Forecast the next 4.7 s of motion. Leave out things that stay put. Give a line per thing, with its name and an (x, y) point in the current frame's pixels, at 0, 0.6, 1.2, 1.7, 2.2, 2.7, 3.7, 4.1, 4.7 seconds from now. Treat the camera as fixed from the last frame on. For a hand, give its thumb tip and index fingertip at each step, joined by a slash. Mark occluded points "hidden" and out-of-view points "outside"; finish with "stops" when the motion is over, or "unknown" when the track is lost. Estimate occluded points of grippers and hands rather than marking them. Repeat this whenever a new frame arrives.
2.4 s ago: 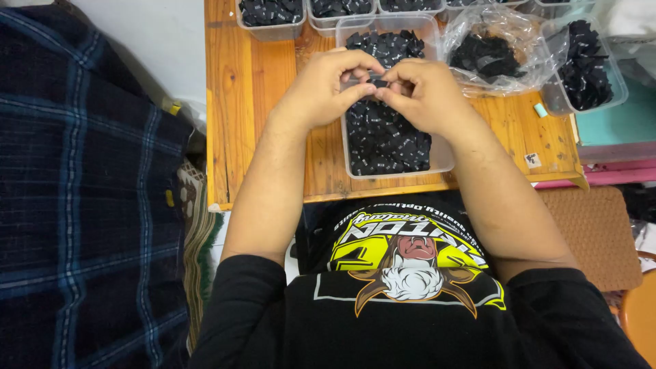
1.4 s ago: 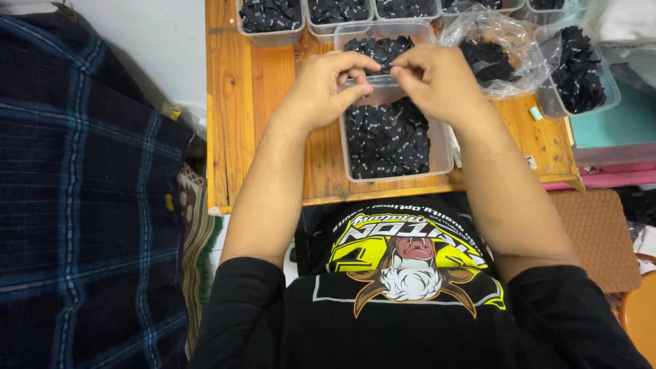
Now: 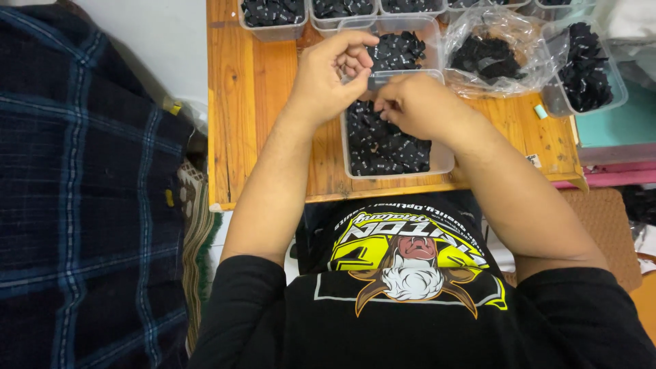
large clear square tub of black labels: (396, 128) (396, 128) (396, 128) (396, 128) (396, 128) (396, 128) (392, 125) (390, 131) (386, 108)
left hand: (366, 71)/(379, 44) (373, 69)/(384, 48) (380, 66)/(383, 50) (410, 120)/(427, 86) (351, 212)/(393, 132) (365, 125)/(393, 65) (377, 33)/(381, 31) (376, 42)/(379, 41) (316, 41)/(320, 61)
right hand: (389, 113)/(380, 112) (388, 83)/(389, 83) (386, 74)/(392, 76) (415, 44)/(413, 43) (373, 72)/(370, 49) (356, 95)/(354, 86) (370, 126)/(369, 126) (376, 114)/(384, 116) (381, 111)/(379, 111)

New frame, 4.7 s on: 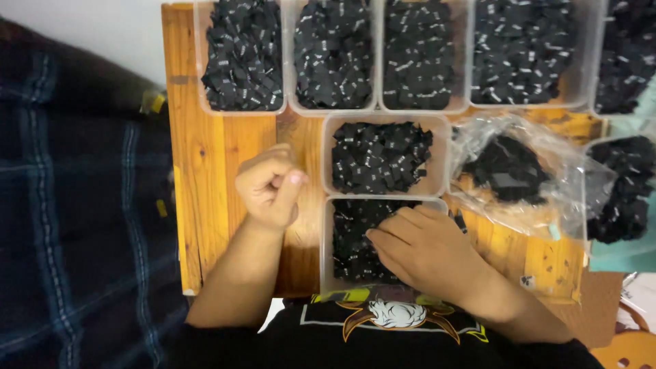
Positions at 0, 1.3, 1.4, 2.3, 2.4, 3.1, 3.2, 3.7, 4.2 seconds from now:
small black fabric label: hidden hidden hidden hidden hidden (365, 177) (369, 165) (374, 170) (371, 165)
left hand: (303, 174)/(309, 183) (367, 153)/(365, 151) (365, 150)/(365, 149) (362, 139)/(359, 135) (357, 130)/(355, 121) (366, 150)/(368, 151) (367, 162)/(367, 156) (375, 176)/(370, 170) (369, 163)/(363, 163)
right hand: (372, 242)/(371, 237) (380, 161)/(377, 151) (385, 158)/(382, 144) (379, 162)/(388, 143) (370, 179)/(376, 166) (372, 180)/(363, 174) (378, 179)/(375, 162) (378, 174)/(380, 154) (382, 173)/(379, 144)

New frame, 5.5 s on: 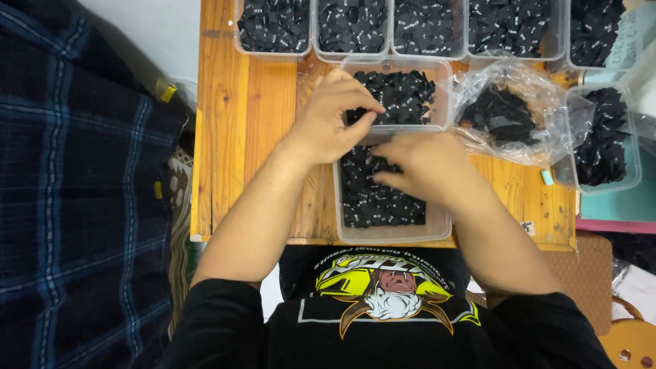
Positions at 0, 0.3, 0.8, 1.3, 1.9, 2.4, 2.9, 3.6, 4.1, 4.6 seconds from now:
small black fabric label: hidden (373, 162) (388, 131) (391, 125) (389, 126) hidden hidden hidden hidden hidden
small black fabric label: hidden hidden hidden hidden hidden (376, 157) (380, 150) (390, 135) (390, 139) (391, 132)
left hand: (376, 112)/(378, 115) (378, 116)/(380, 120) (391, 145)/(383, 132) (386, 124)/(381, 123) (386, 129)/(385, 117) (374, 108)/(374, 106) (382, 118)/(385, 111) (388, 144)/(380, 140) (386, 144)/(380, 142) (382, 135)/(382, 135)
right hand: (377, 175)/(378, 154) (379, 165)/(384, 160) (390, 133)/(394, 129) (399, 130)/(395, 120) (394, 131)/(393, 121) (378, 164)/(384, 148) (380, 156)/(382, 150) (392, 136)/(395, 131) (383, 152)/(394, 138) (379, 168)/(384, 154)

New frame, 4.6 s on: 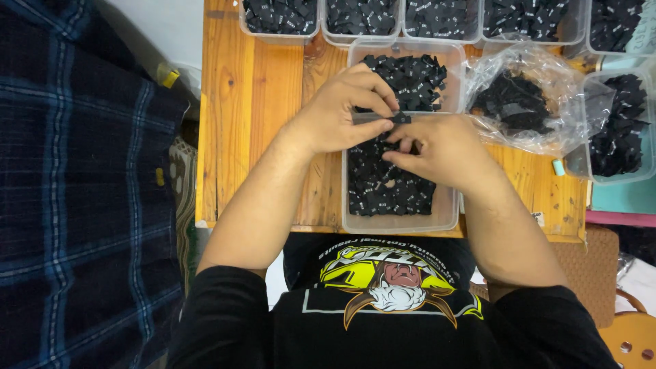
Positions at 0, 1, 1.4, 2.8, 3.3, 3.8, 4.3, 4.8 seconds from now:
small black fabric label: hidden hidden hidden hidden hidden (398, 144) (410, 126) (413, 116)
left hand: (391, 122)/(390, 122) (395, 120)/(394, 112) (401, 129)/(395, 121) (378, 77)/(395, 53) (383, 119)/(385, 113) (400, 121)/(403, 117) (409, 133)/(407, 128) (405, 118)/(408, 111)
right hand: (386, 157)/(391, 142) (392, 136)/(392, 128) (391, 133)/(396, 130) (390, 200)/(385, 160) (398, 179)/(406, 160) (401, 153)/(398, 146) (413, 132)/(412, 120) (427, 122)/(419, 89)

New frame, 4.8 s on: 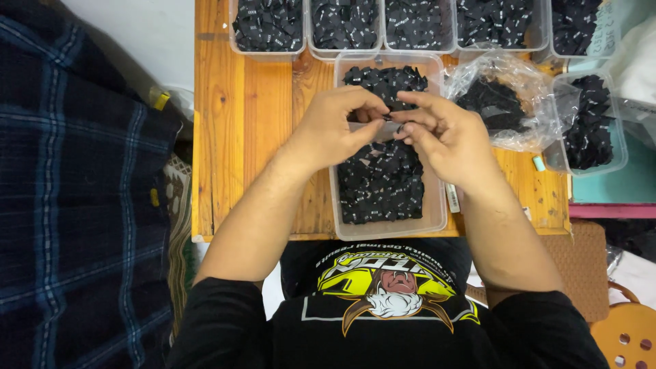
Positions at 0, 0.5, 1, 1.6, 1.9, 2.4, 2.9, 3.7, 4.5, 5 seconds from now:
small black fabric label: hidden hidden hidden hidden (373, 150) (385, 143) (388, 129) (396, 136) hidden hidden
left hand: (385, 124)/(387, 117) (387, 130)/(393, 125) (388, 131)/(392, 121) (379, 110)/(383, 104) (379, 132)/(377, 126) (386, 146)/(384, 139) (379, 126)/(376, 126) (395, 151)/(394, 134) (380, 100)/(381, 86) (345, 90)/(344, 95)
right hand: (406, 127)/(396, 97) (396, 127)/(387, 100) (392, 123)/(396, 99) (390, 176)/(391, 173) (378, 155)/(376, 149) (389, 147)/(392, 118) (391, 145)/(392, 121) (401, 138)/(413, 110) (410, 136)/(413, 127) (420, 88)/(413, 77)

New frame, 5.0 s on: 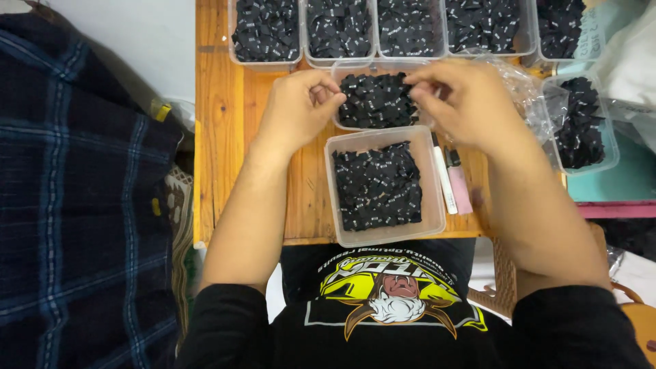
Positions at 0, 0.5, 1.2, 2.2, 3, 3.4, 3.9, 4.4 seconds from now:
small clear rectangular tub of black labels: (382, 96) (386, 97) (385, 97) (400, 89) stops
small black fabric label: hidden hidden hidden hidden hidden hidden (389, 155) (402, 147)
left hand: (342, 97)/(341, 101) (345, 103)/(344, 99) (343, 98)/(342, 90) (356, 108)/(351, 104) (351, 136)/(357, 118) (366, 129)/(368, 116) (380, 135)/(380, 119) (397, 157)/(395, 149)
right hand: (413, 93)/(407, 82) (376, 123)/(366, 109) (404, 99)/(393, 75) (608, 143)/(631, 152) (442, 216)/(445, 204) (387, 189)/(380, 168) (391, 161)/(382, 149) (399, 150)/(406, 125)

